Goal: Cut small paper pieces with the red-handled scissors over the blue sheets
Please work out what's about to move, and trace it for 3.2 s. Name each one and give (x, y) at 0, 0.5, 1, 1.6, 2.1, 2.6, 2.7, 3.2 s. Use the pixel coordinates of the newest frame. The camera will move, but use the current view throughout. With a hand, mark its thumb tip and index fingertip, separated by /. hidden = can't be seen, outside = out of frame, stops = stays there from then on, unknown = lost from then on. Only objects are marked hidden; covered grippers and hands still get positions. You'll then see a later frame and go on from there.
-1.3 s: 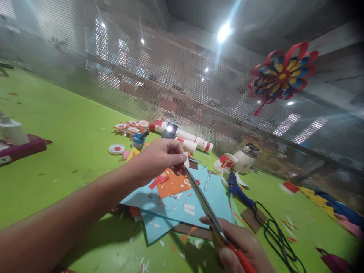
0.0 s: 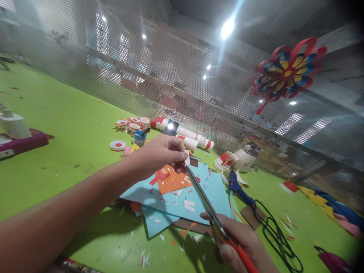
left hand: (193, 157)/(187, 160) (192, 157)/(186, 160) (191, 157)/(186, 160) (191, 158)/(186, 161) (192, 156)/(185, 159) (190, 151)/(183, 154) stops
right hand: (219, 250)/(204, 216) (219, 250)/(203, 218) (220, 250)/(203, 218) (219, 248)/(200, 221) (215, 246)/(196, 225) (208, 239)/(199, 219) (212, 237)/(200, 217) (219, 242)/(202, 215)

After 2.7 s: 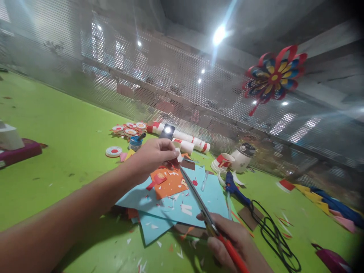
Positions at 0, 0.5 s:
right hand: (207, 239)/(197, 220) (214, 244)/(199, 218)

